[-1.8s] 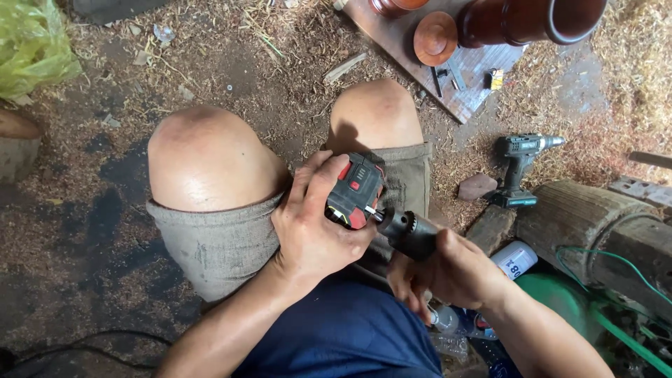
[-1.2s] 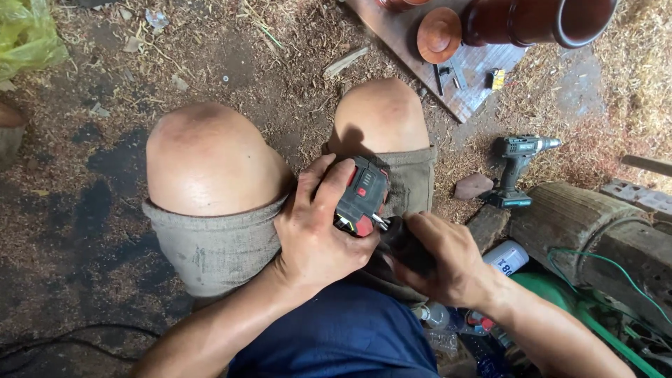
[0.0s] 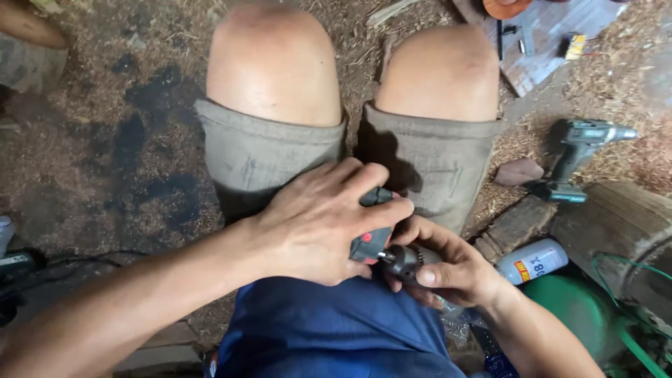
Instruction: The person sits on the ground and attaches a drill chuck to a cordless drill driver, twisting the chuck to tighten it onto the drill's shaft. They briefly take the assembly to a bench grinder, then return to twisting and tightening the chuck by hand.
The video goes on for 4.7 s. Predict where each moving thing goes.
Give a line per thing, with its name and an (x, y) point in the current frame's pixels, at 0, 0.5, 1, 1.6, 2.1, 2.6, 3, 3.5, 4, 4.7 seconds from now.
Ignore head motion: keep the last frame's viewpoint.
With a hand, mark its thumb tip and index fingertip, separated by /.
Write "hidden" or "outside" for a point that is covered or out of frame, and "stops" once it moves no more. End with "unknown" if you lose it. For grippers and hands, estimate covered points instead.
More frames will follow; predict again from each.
black and red battery pack: (372, 229) (367, 238) (363, 233) (354, 236) (356, 235) (355, 233) (352, 241) (356, 237) stops
metal drill chuck with bit: (410, 262) (413, 263) (401, 256) (409, 265) (399, 273) (391, 265) (398, 280) (392, 274) (404, 269) (396, 271)
left hand: (364, 277)/(410, 203) (366, 273)/(403, 221) (366, 267)/(386, 221) (355, 272)/(376, 235) (353, 269)/(374, 237) (352, 269)/(374, 236) (348, 274)/(371, 243) (354, 273)/(377, 236) stops
right hand: (426, 271)/(399, 245) (402, 276)/(394, 249) (404, 252)/(402, 247) (414, 287)/(426, 230) (388, 263)/(389, 263) (383, 258)/(388, 261) (413, 272)/(411, 249) (387, 291)/(388, 249) (456, 276)/(428, 241) (397, 291)/(391, 253)

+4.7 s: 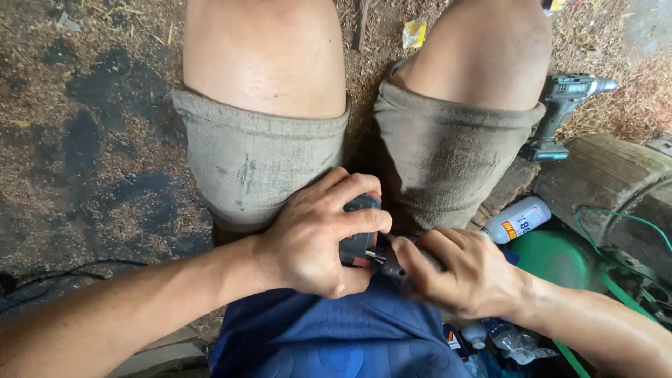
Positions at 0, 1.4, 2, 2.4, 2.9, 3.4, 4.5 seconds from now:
black and red battery pack: (360, 233) (358, 230) (351, 224) (362, 227) (370, 244) (363, 240) (362, 208)
metal drill chuck with bit: (405, 262) (408, 248) (417, 251) (423, 253) (426, 270) (416, 263) (465, 250)
left hand: (361, 269)/(382, 229) (360, 266)/(382, 223) (353, 269)/(378, 168) (376, 269)/(376, 185) (381, 278)/(399, 208) (372, 277)/(394, 203) (368, 248)/(388, 182)
right hand: (407, 282)/(399, 246) (406, 232)/(397, 242) (398, 274)/(398, 233) (394, 270)/(414, 236) (396, 286)/(412, 253) (392, 257)/(411, 252) (444, 285)/(483, 204)

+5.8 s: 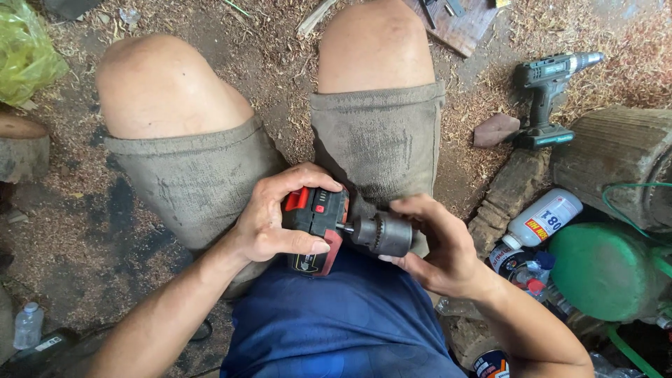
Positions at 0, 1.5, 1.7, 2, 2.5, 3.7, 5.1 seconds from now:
black and red battery pack: (314, 223) (317, 222) (314, 221) (315, 221) (316, 221) (312, 264) (298, 199)
metal drill chuck with bit: (382, 233) (388, 226) (384, 223) (385, 224) (385, 225) (406, 261) (418, 232)
left hand: (320, 248)/(337, 193) (324, 243)/(338, 188) (323, 241)/(337, 187) (325, 241)/(339, 186) (323, 242)/(337, 186) (263, 266)/(332, 206) (359, 256)/(347, 225)
right hand: (400, 255)/(400, 205) (424, 235)/(414, 201) (398, 269)/(424, 192) (401, 256)/(417, 201) (387, 275)/(417, 187) (402, 244)/(396, 243) (445, 243)/(411, 206)

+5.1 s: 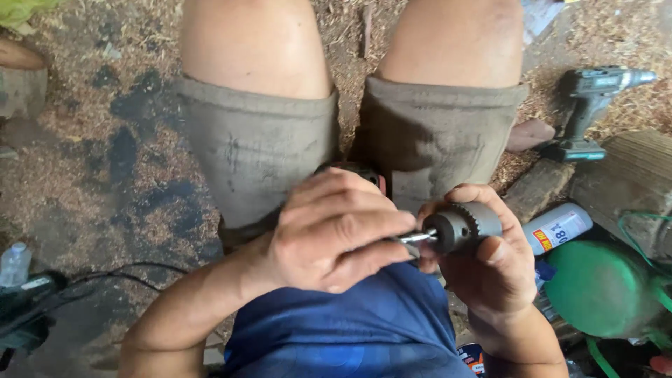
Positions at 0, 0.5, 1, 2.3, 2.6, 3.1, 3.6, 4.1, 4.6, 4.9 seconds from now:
black and red battery pack: (357, 176) (357, 176) (357, 176) (340, 202) (378, 218) (424, 222) (433, 173) (405, 152) (412, 156) (418, 162)
metal drill chuck with bit: (462, 229) (442, 239) (440, 246) (500, 189) (490, 197) (502, 193) (561, 107) (546, 81) (569, 102) (543, 101)
left hand: (404, 249)/(403, 214) (411, 261)/(411, 239) (423, 260)/(419, 236) (357, 221)/(292, 141) (385, 256)/(365, 184) (436, 248)/(421, 173) (446, 205)/(428, 132) (422, 181)/(407, 113) (427, 195)/(415, 121) (430, 195)/(425, 119)
right hand: (496, 246)/(455, 199) (495, 224)/(413, 237) (477, 204)/(393, 245) (531, 205)/(496, 179) (526, 209)/(481, 189) (540, 215)/(503, 184) (608, 140)/(535, 127) (595, 119)/(542, 101) (624, 161)/(531, 127) (575, 128)/(539, 107)

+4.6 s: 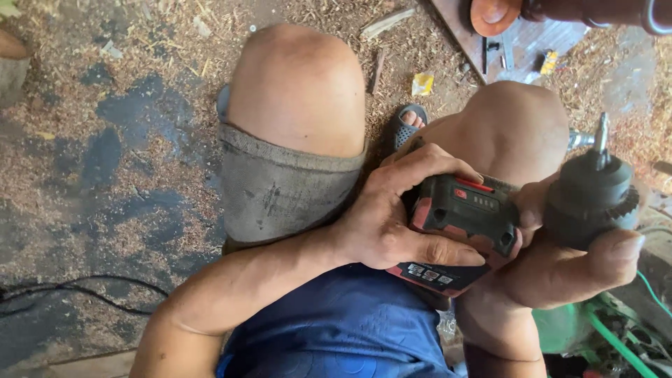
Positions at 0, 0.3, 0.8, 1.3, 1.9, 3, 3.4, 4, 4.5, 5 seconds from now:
black and red battery pack: (462, 227) (467, 232) (435, 233) (413, 243) (402, 265) (422, 166) (431, 183) (439, 180) (433, 199) (443, 187)
metal drill chuck with bit: (592, 195) (586, 202) (520, 287) (478, 256) (453, 220) (478, 222) (471, 233) (478, 230) (469, 248) (477, 243)
left hand: (471, 265)/(466, 192) (472, 265)/(476, 193) (453, 257)/(460, 190) (439, 241)/(450, 189) (443, 221)/(454, 182) (425, 190)/(425, 128) (421, 202)/(428, 134) (427, 216)/(441, 147) (422, 220)/(441, 163) (430, 218)/(450, 161)
right hand: (636, 261)/(552, 206) (625, 244)/(572, 199) (515, 308)/(561, 249) (479, 286)/(472, 213) (455, 270)/(443, 241) (456, 258)/(462, 186) (480, 210)/(450, 198) (458, 223)/(472, 206) (543, 232)/(466, 210) (460, 252)/(480, 212)

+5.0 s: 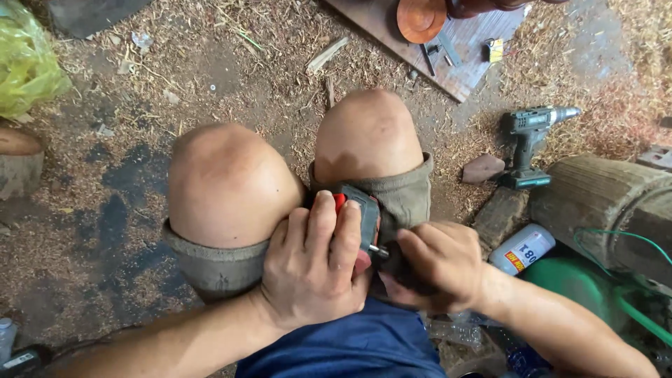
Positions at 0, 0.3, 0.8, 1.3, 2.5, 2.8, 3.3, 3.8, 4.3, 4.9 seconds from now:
black and red battery pack: (360, 220) (362, 221) (375, 217) (379, 245) (387, 248) (389, 249) (389, 247) (368, 254) (361, 283) (347, 244)
metal drill chuck with bit: (407, 265) (410, 261) (430, 253) (434, 249) (471, 236) (448, 261) (438, 257) (521, 342) (451, 315) (446, 273)
left hand: (359, 250)/(352, 198) (359, 249)/(351, 197) (379, 246)/(363, 192) (370, 229)/(355, 193) (405, 251)/(362, 187) (377, 252)/(370, 220) (381, 251)/(377, 202) (377, 260)/(400, 200) (383, 282)/(417, 232) (367, 248)/(392, 190)
right hand: (396, 276)/(401, 235) (434, 297)/(417, 232) (471, 258)/(406, 256) (432, 288)/(432, 219) (453, 243)/(456, 231) (492, 327)/(458, 220) (412, 272)/(430, 275) (480, 361)/(503, 373) (418, 341)/(434, 328) (454, 270)/(452, 260)

